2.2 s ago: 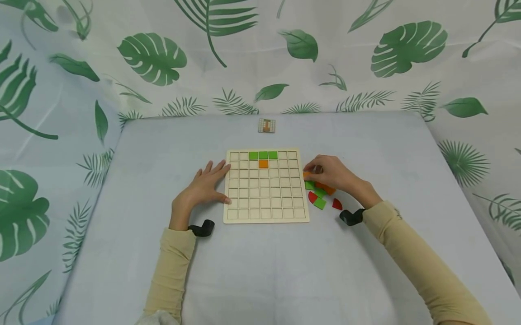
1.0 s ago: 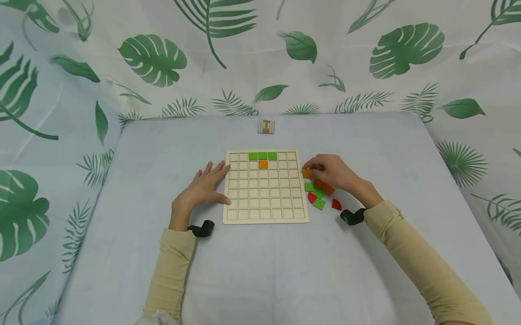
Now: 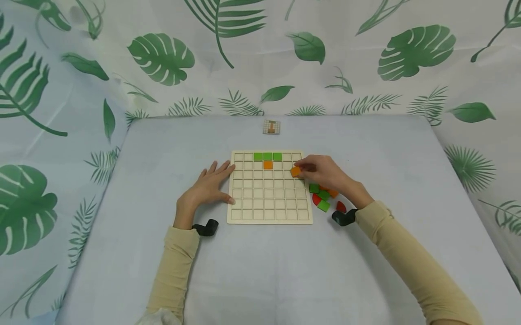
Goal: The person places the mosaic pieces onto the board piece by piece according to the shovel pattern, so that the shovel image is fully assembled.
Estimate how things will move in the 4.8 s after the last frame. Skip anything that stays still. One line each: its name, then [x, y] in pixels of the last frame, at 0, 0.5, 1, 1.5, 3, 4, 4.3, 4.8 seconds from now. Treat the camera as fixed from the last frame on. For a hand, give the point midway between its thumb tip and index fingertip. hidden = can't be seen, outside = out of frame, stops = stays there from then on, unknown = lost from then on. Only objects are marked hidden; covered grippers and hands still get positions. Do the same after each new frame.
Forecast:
orange square tile: [296, 172] [286, 171] [277, 171] [270, 173] stops
right hand: [305, 171] [296, 172] [287, 171] [281, 172] [276, 174] [308, 169] [318, 168] [335, 168]

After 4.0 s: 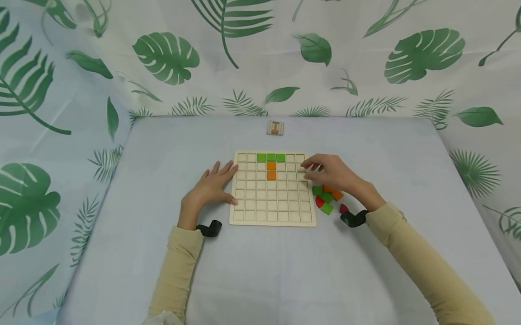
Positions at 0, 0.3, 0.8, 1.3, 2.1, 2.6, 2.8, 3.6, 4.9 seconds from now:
orange square tile: hidden hidden hidden [338, 172] [337, 173] [334, 173] [326, 173] [306, 174] [280, 177]
right hand: [312, 172] [322, 170] [339, 171] [344, 171] [343, 171] [341, 169] [335, 169] [316, 173] [290, 178]

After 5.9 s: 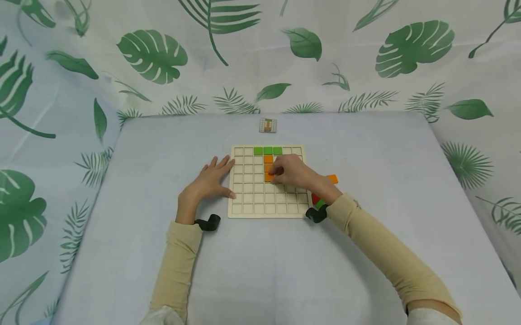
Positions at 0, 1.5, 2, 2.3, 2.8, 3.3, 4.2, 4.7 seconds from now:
right hand: [279, 179] [296, 173] [310, 176] [318, 179] [328, 181] [330, 182] [327, 178] [326, 174]

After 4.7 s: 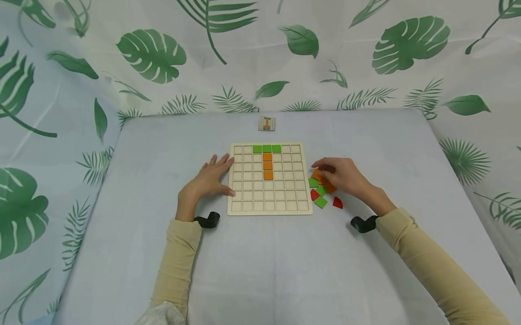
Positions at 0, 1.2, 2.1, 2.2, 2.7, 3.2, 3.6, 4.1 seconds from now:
orange square tile: [317, 174] [298, 178] [282, 181] [280, 182] [270, 184] stops
right hand: [324, 171] [308, 177] [292, 181] [290, 182] [280, 184] stops

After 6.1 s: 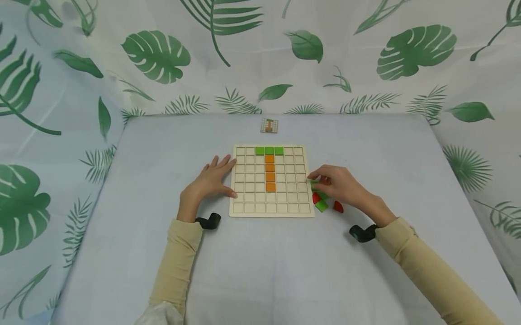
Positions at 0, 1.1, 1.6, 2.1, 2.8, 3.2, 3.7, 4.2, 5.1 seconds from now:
orange square tile: hidden [323, 182] [322, 180] [320, 178] [303, 182] [294, 182] [285, 185] stops
right hand: [320, 183] [329, 182] [328, 179] [326, 177] [312, 181] [305, 182] [295, 185] [290, 186] [289, 185]

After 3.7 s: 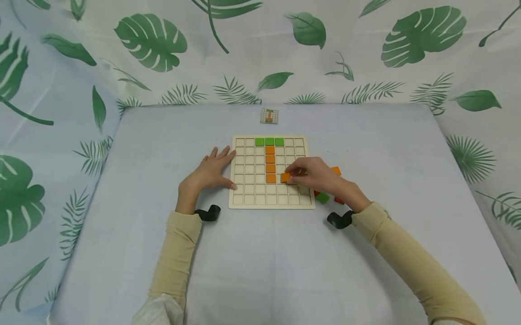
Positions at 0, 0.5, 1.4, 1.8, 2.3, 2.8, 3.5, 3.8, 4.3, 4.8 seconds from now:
orange square tile: [336, 171] [336, 171] [336, 171] [336, 171] [336, 171] [336, 171] [335, 171] [333, 171] [326, 170] [319, 168]
right hand: [296, 178] [291, 179] [290, 177] [298, 176] [310, 176] [331, 173] [340, 172] [339, 171] [336, 166] [329, 168]

